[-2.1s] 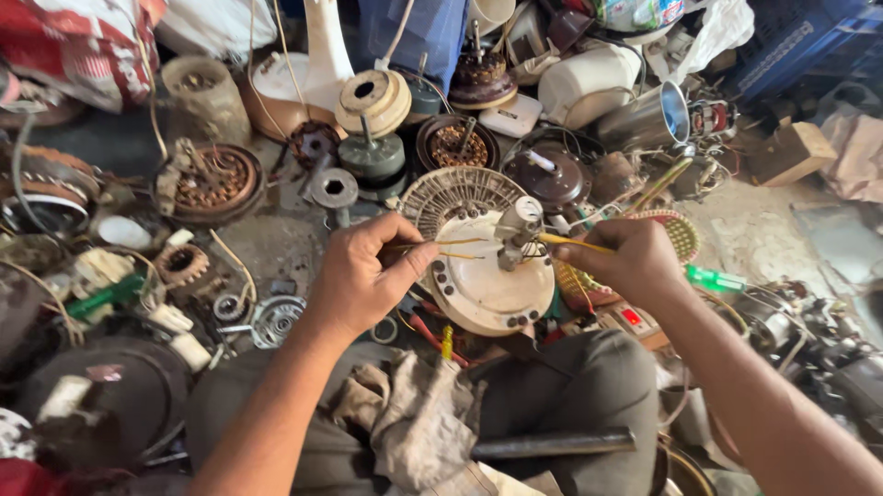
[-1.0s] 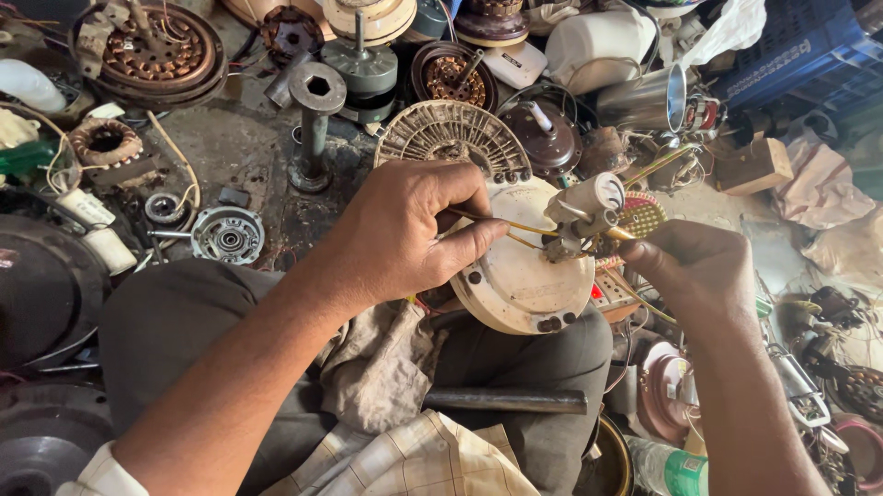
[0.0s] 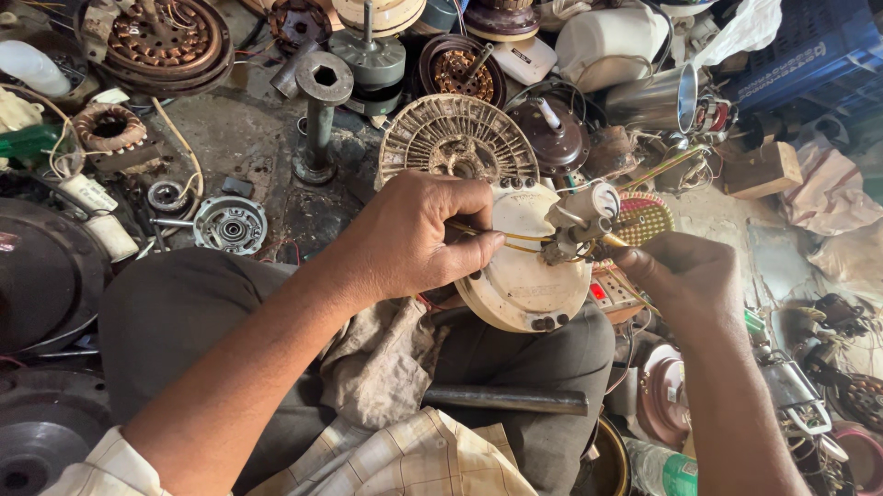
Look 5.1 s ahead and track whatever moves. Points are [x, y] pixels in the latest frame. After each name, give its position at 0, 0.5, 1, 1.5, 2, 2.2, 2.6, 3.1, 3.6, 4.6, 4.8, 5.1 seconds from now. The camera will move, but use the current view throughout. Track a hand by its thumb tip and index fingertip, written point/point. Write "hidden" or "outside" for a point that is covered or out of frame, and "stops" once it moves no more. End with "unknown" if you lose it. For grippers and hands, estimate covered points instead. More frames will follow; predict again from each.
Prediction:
white ceiling fan motor: [523, 262] [522, 261] [514, 254] [509, 259] [509, 256] [515, 252] [519, 249] [517, 249] [519, 247] [512, 248] stops
test lead with two yellow wires: [505, 240] [501, 241] [498, 239] [499, 235] [498, 231] [503, 231] [507, 228] [507, 229] [507, 227] [497, 226] stops
left hand: [497, 244]/[476, 240] [494, 252]/[479, 243] [490, 244]/[479, 231] [492, 241]/[479, 225] [489, 237]/[478, 220] stops
right hand: [619, 257]/[628, 264] [614, 256]/[626, 265] [608, 260]/[619, 263] [598, 259]/[614, 264] [596, 258]/[611, 259] [599, 254]/[615, 260] [601, 254]/[618, 259] [600, 254]/[616, 258] [600, 250]/[616, 257] [593, 252]/[608, 254] [587, 256]/[603, 261] [576, 256]/[602, 264]

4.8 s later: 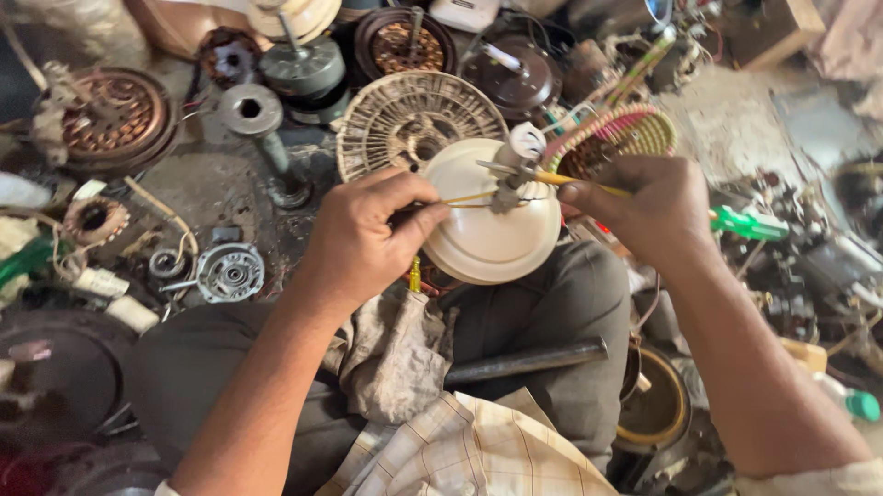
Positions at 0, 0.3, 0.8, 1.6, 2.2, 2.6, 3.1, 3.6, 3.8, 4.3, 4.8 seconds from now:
white ceiling fan motor: [490, 214] [487, 214] [487, 207] [511, 184] stops
green-handled screwdriver with yellow shaft: [622, 194] [627, 200] [633, 191] [662, 174] [663, 174] [662, 174] [657, 176] [658, 178] stops
test lead with two yellow wires: [450, 203] [448, 203] [444, 190] [472, 159] [483, 157] [481, 158] [485, 160] [489, 161] [488, 161] [477, 157] [483, 168]
left hand: [447, 212]/[432, 203] [444, 210]/[436, 199] [439, 196]/[428, 188] [467, 165]/[457, 155] [476, 164]/[471, 157] [477, 165]/[469, 158] [478, 165]/[471, 157] [481, 168]/[476, 157] [480, 168]/[475, 157] [473, 161]/[469, 155] [474, 173]/[473, 166]
right hand: [569, 197]/[590, 196] [554, 201]/[587, 200] [557, 189]/[584, 188] [577, 166]/[611, 164] [580, 165]/[614, 167] [579, 165]/[611, 168] [578, 167]/[611, 167] [578, 167]/[613, 172] stops

